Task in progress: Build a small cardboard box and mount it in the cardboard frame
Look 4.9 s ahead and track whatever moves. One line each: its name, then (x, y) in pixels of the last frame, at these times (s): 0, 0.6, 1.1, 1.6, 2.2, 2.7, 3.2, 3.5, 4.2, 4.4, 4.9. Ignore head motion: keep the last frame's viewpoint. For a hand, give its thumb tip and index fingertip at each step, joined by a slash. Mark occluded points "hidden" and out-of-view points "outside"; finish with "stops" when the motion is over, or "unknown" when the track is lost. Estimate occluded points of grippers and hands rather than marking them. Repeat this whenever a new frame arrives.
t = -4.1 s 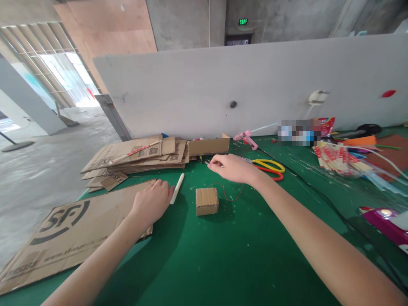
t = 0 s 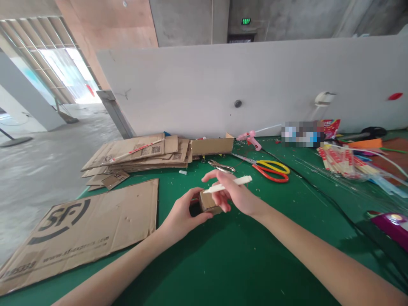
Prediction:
white marker pen: (228, 184) (224, 190) (222, 192) (223, 193) (223, 192) (235, 184) (237, 198) (237, 197) stops
left hand: (211, 214)/(207, 192) (212, 216)/(208, 195) (212, 216)/(208, 195) (212, 216)/(209, 195) (212, 216)/(209, 196) (211, 216)/(206, 195) (205, 216)/(196, 199) (204, 215)/(196, 198) (205, 215)/(197, 200) stops
right hand: (215, 176)/(211, 185) (207, 192)/(213, 195) (206, 193)/(212, 197) (206, 194)/(213, 197) (206, 193)/(213, 198) (216, 183)/(224, 190) (214, 189)/(222, 196) stops

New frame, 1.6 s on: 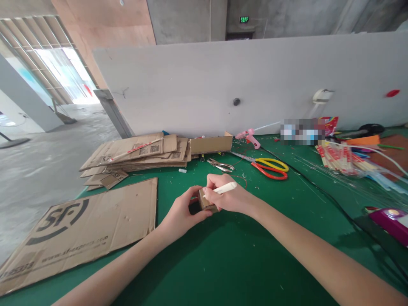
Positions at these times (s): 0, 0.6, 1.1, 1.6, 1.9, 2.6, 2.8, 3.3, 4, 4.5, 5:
small cardboard box: (206, 201) (207, 201) (210, 200) (201, 200) (201, 198) (202, 198) (202, 199) (202, 199) (201, 197) (206, 195) (203, 189)
white marker pen: (221, 190) (221, 189) (234, 181) (236, 194) (235, 194) (234, 191) (234, 191) (235, 191) (236, 192) (229, 182) (224, 185)
left hand: (210, 213)/(208, 193) (211, 213)/(207, 193) (210, 214)/(205, 193) (204, 213)/(195, 197) (203, 212)/(195, 196) (204, 212)/(195, 198) (204, 212)/(196, 199) (205, 212)/(197, 200) (203, 209)/(197, 194) (198, 209)/(203, 187) (186, 192)/(188, 173)
right hand: (205, 191)/(212, 194) (205, 191)/(212, 195) (214, 181)/(222, 187) (213, 187)/(220, 193) (213, 185)/(222, 194) (214, 187)/(222, 192) (212, 187)/(221, 193) (213, 186)/(221, 192) (216, 184)/(223, 192) (216, 176)/(215, 176) (211, 184)/(210, 176)

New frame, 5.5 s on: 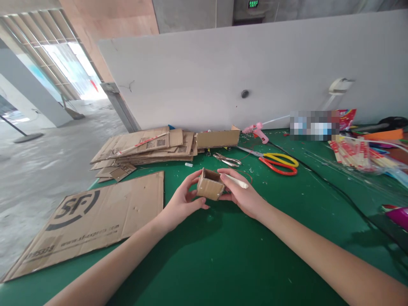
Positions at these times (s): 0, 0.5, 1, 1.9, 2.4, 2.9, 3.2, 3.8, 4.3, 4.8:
small cardboard box: (211, 185) (210, 184) (200, 177) (210, 195) (210, 195) (211, 195) (211, 195) (214, 192) stops
white marker pen: (235, 180) (231, 194) (269, 164) (235, 206) (234, 206) (234, 206) (233, 206) (250, 193) (247, 196) (246, 189)
left hand: (207, 198)/(204, 171) (200, 188)/(200, 177) (195, 189)/(191, 169) (203, 207)/(209, 182) (204, 206)/(210, 182) (205, 206)/(211, 183) stops
right hand: (221, 175)/(217, 173) (219, 191)/(213, 178) (258, 154)/(249, 163) (217, 202)/(220, 203) (216, 202)/(220, 202) (217, 202)/(221, 203) (217, 202)/(220, 203) (227, 189)/(234, 191) (226, 195)/(233, 195) (227, 191)/(232, 191)

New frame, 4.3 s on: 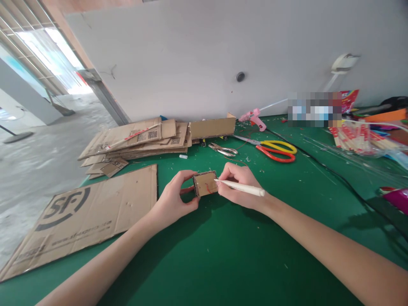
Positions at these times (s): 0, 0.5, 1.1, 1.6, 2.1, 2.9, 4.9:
small cardboard box: (205, 184) (207, 184) (202, 176) (205, 182) (205, 182) (205, 182) (209, 168)
white marker pen: (240, 186) (239, 178) (248, 168) (253, 163) (243, 158) (238, 159) (201, 148)
small translucent pen cap: (183, 156) (183, 156) (183, 156) (183, 156) (187, 155) (195, 152) hidden
left hand: (196, 198)/(198, 176) (198, 198)/(200, 176) (195, 191)/(190, 169) (183, 189)/(190, 165) (179, 158)/(185, 155) (197, 153)/(198, 153) (205, 164)/(208, 151)
right hand: (218, 186)/(226, 186) (219, 182)/(224, 181) (227, 160)/(232, 162) (233, 150)/(238, 155) (235, 150)/(227, 154) (228, 155)/(226, 157) unknown

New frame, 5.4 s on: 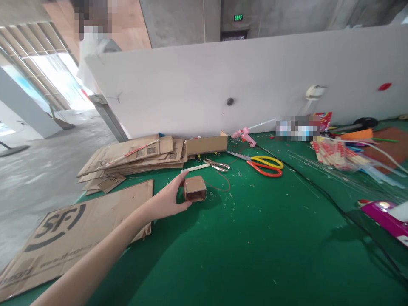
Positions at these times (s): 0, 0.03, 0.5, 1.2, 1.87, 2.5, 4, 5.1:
thin wooden toothpick: hidden hidden hidden hidden (213, 166) hidden (199, 189) hidden
left hand: (190, 201)/(189, 172) (190, 202)/(188, 171) (193, 197)/(195, 180) (192, 199)/(193, 179) (199, 203)/(192, 183) (198, 206)/(189, 177) (203, 200)/(200, 181) (203, 199)/(204, 180)

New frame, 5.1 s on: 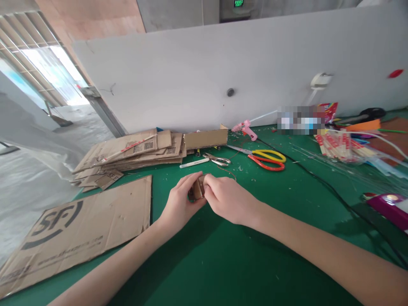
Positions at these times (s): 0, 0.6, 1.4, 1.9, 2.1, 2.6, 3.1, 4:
left hand: (203, 195)/(203, 175) (201, 193)/(198, 175) (198, 192)/(192, 177) (198, 196)/(189, 178) (199, 199)/(197, 179) (198, 200)/(195, 182) stops
right hand: (210, 188)/(207, 192) (209, 183)/(210, 191) (214, 181)/(216, 190) (215, 179)/(218, 186) (213, 187)/(214, 193) (213, 188)/(209, 192) (214, 189)/(210, 193) (214, 190)/(216, 194)

